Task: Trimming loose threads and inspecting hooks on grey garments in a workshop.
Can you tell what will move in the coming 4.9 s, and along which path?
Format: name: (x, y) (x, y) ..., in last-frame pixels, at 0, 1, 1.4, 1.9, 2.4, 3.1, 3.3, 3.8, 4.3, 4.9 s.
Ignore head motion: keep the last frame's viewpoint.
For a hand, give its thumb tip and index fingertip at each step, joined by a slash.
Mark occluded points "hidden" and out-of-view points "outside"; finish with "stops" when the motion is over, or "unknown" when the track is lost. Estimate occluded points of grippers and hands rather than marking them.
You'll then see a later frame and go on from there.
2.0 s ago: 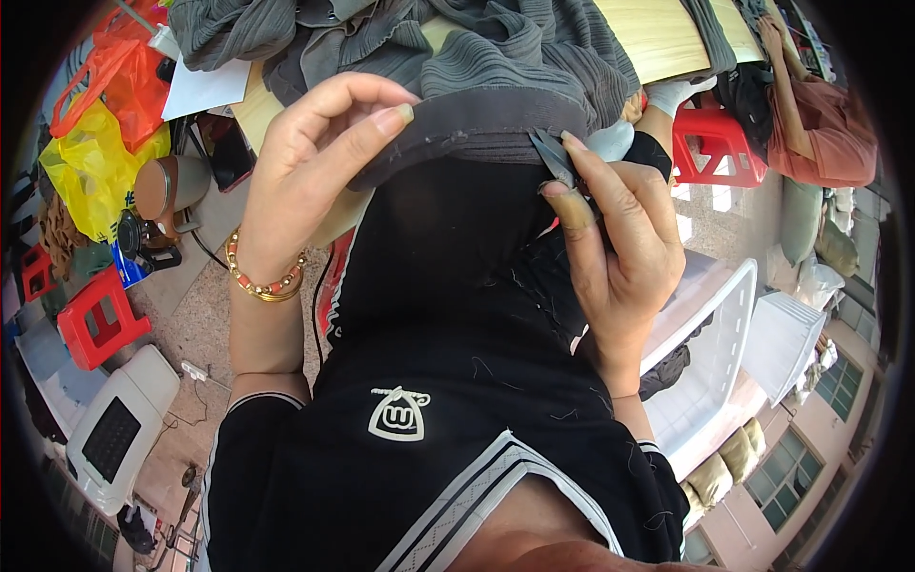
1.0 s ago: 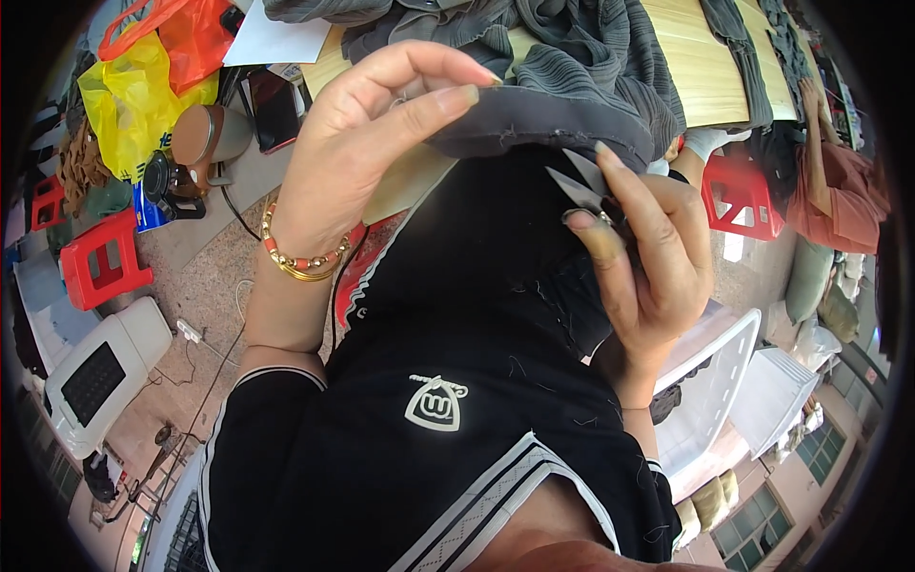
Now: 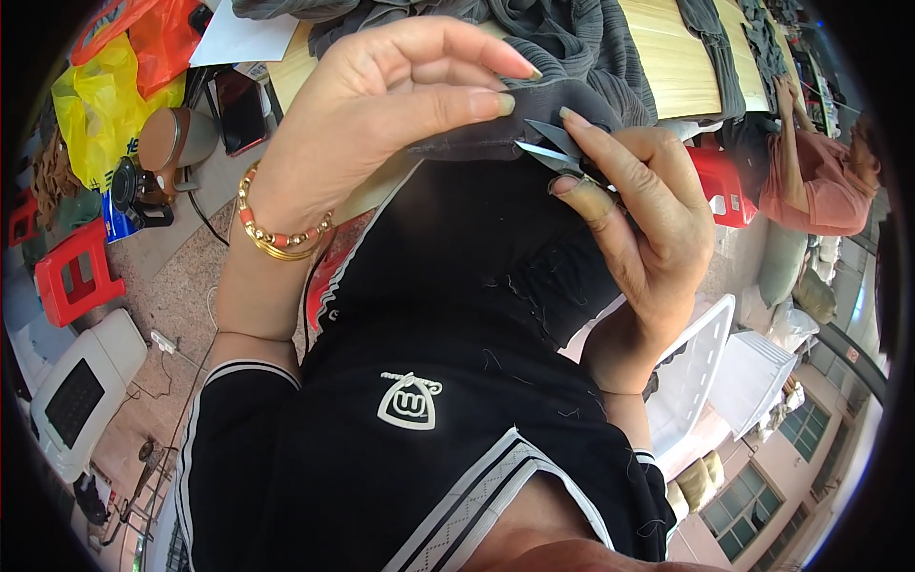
metal thread snips: (563, 156) (572, 153) (586, 155) (581, 157) (591, 162) (579, 149) (586, 145) (651, 141) (723, 221) (609, 190)
grey ribbed garment: (550, 71) (554, 75) (575, 83) (581, 82) (592, 78) (587, 75) (584, 74) (568, 77) (632, 128) (638, 133)
left hand: (490, 93)/(522, 63) (505, 90)/(532, 63) (542, 84)/(569, 67) (518, 110)/(559, 87) (535, 79)/(559, 60) (532, 65)/(548, 55) (534, 68)/(550, 58) (526, 82)/(549, 63) (584, 134)/(606, 99) (577, 125)/(599, 102)
right hand: (560, 195)/(578, 123) (566, 196)/(581, 125) (585, 196)/(595, 124) (573, 191)/(589, 131) (572, 195)/(603, 133) (563, 176)/(588, 122) (569, 171)/(594, 122) (598, 149)/(605, 134) (680, 206)/(681, 197) (595, 222)/(626, 165)

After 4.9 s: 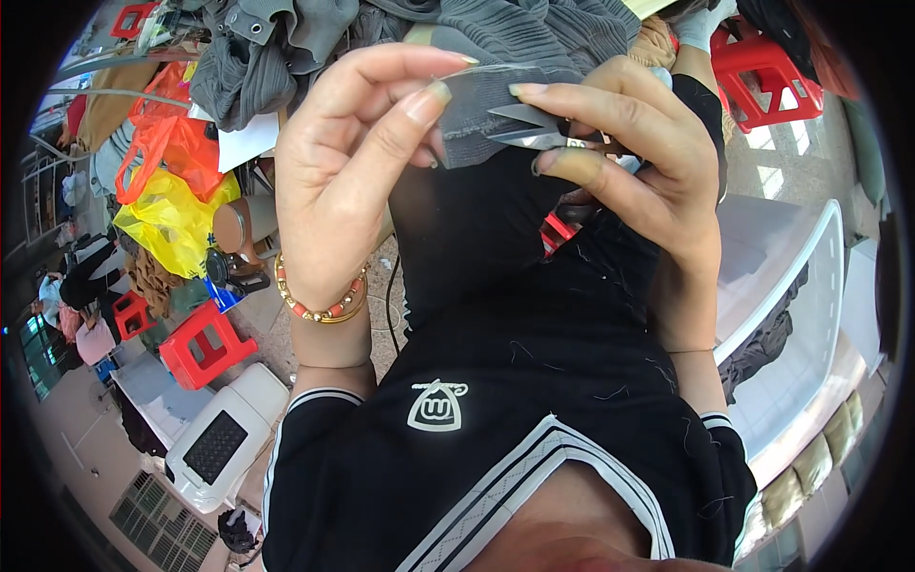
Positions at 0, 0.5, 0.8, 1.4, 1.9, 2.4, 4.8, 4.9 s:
metal thread snips: (543, 132) (602, 134) (632, 126) (632, 166) (669, 146) hidden (823, 200) (796, 180)
grey ribbed garment: (522, 57) (505, 37) (511, 31) (507, 34) (527, 12) (631, 55) hidden outside
left hand: (429, 102)/(452, 62) (467, 135)/(474, 75) (527, 161)/(536, 86) (478, 104)/(489, 85) (524, 113)/(524, 46) (522, 58)/(519, 7) unknown
right hand: (557, 171)/(537, 97) (559, 139)/(555, 108) (586, 116)/(586, 88) (589, 152)/(593, 126) (596, 143)/(629, 122) (874, 328)/(870, 298) (821, 198)/(819, 178) (784, 167)/(779, 145)

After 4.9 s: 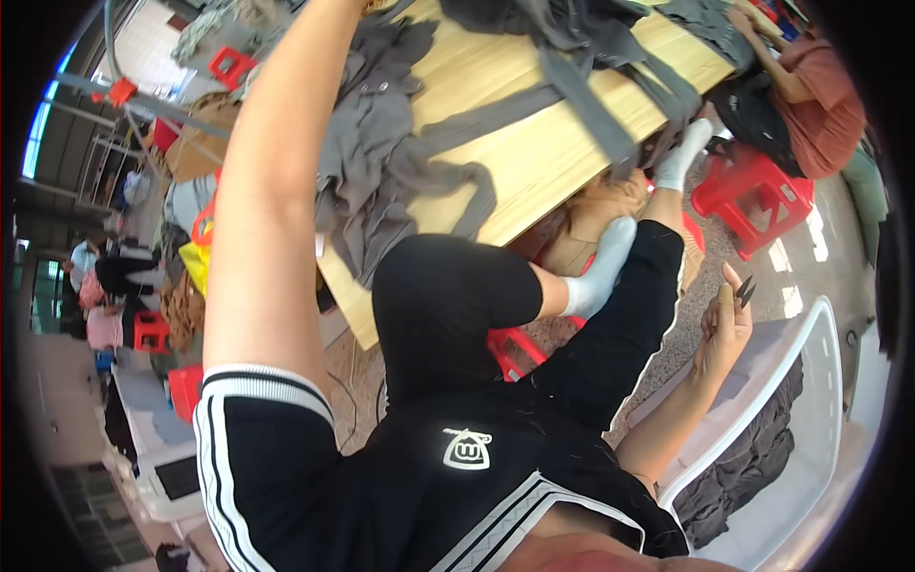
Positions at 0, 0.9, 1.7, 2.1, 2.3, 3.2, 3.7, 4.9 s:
metal thread snips: (742, 295) (692, 278) (653, 274) (660, 281) (662, 266) (643, 148) (582, 3) (631, 291)
grey ribbed garment with hooks: hidden (341, 88) (440, 180) (439, 180) (440, 171) (446, 204) (475, 101) (480, 261)
left hand: outside (203, 10)/outside (363, 149)/(364, 139) (426, 121)/(418, 125) (405, 86)/(412, 90) (428, 158)/(400, 146) (493, 141)/(460, 140) (402, 325)/(383, 311)
right hand: (726, 286)/(725, 266) (678, 272)/(665, 263) (639, 270)/(627, 264) (644, 278)/(633, 271) (645, 263)/(629, 255) (497, 57)/(498, 80) (537, 37)/(527, 15) (622, 297)/(624, 287)

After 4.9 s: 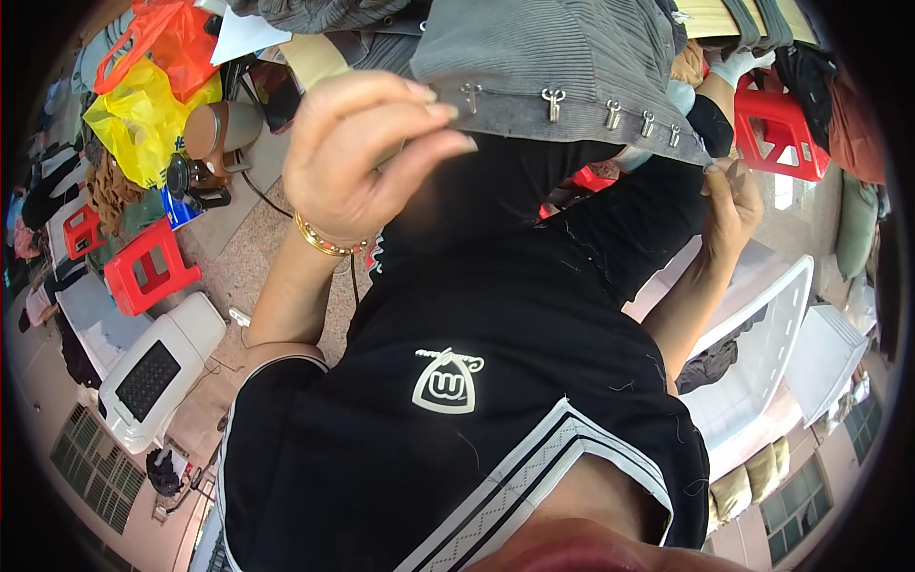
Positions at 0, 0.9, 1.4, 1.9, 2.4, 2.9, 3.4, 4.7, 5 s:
metal thread snips: (719, 169) (702, 156) (690, 153) (686, 152) (632, 156) (554, 121) (537, 107) (637, 127) (609, 110)
grey ribbed garment with hooks: (550, 64) (558, 66) (559, 64) (564, 65) (550, 63) (554, 52) (545, 43) (550, 65) (547, 58)
left hand: (461, 138)/(444, 110) (457, 113)/(486, 72) (459, 93)/(478, 73) (477, 82)/(490, 67) (448, 69)/(462, 57) (462, 69)/(476, 58) (472, 73)/(480, 65) (467, 96)/(486, 89) (478, 93)/(498, 85)
right hand: (708, 170)/(712, 161) (675, 153)/(687, 120) (654, 151)/(665, 111) (645, 151)/(655, 105) (597, 171)/(621, 102) (565, 159)/(581, 97) (572, 148)/(573, 89) (632, 168)/(651, 105) (609, 145)/(619, 87)

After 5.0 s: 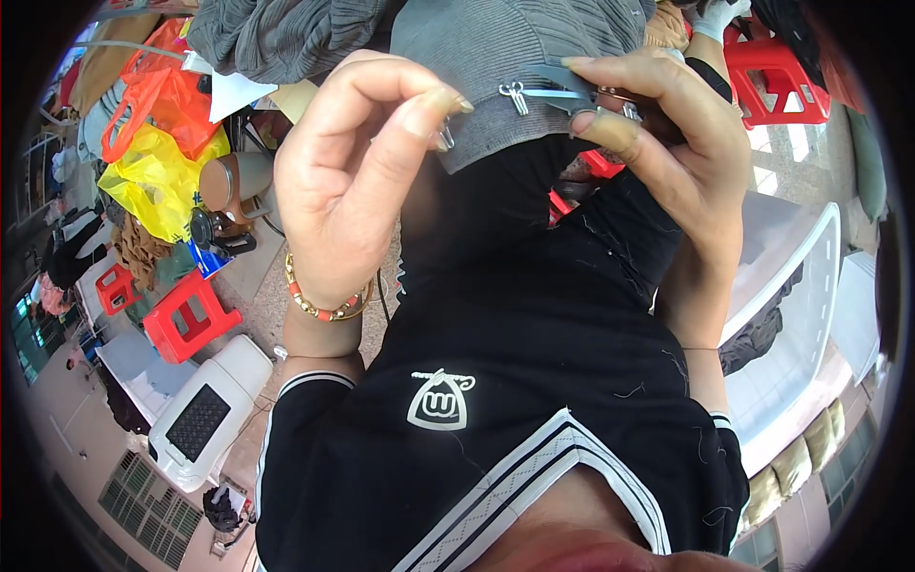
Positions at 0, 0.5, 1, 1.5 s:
metal thread snips: (579, 94) (538, 96) (597, 73) (643, 99)
left hand: (433, 111)/(451, 99) (452, 114)/(468, 104) (412, 148)/(411, 118) (438, 160)/(394, 93)
right hand: (589, 130)/(582, 68) (559, 129)/(552, 74) (603, 95)/(596, 48) (617, 118)/(622, 60)

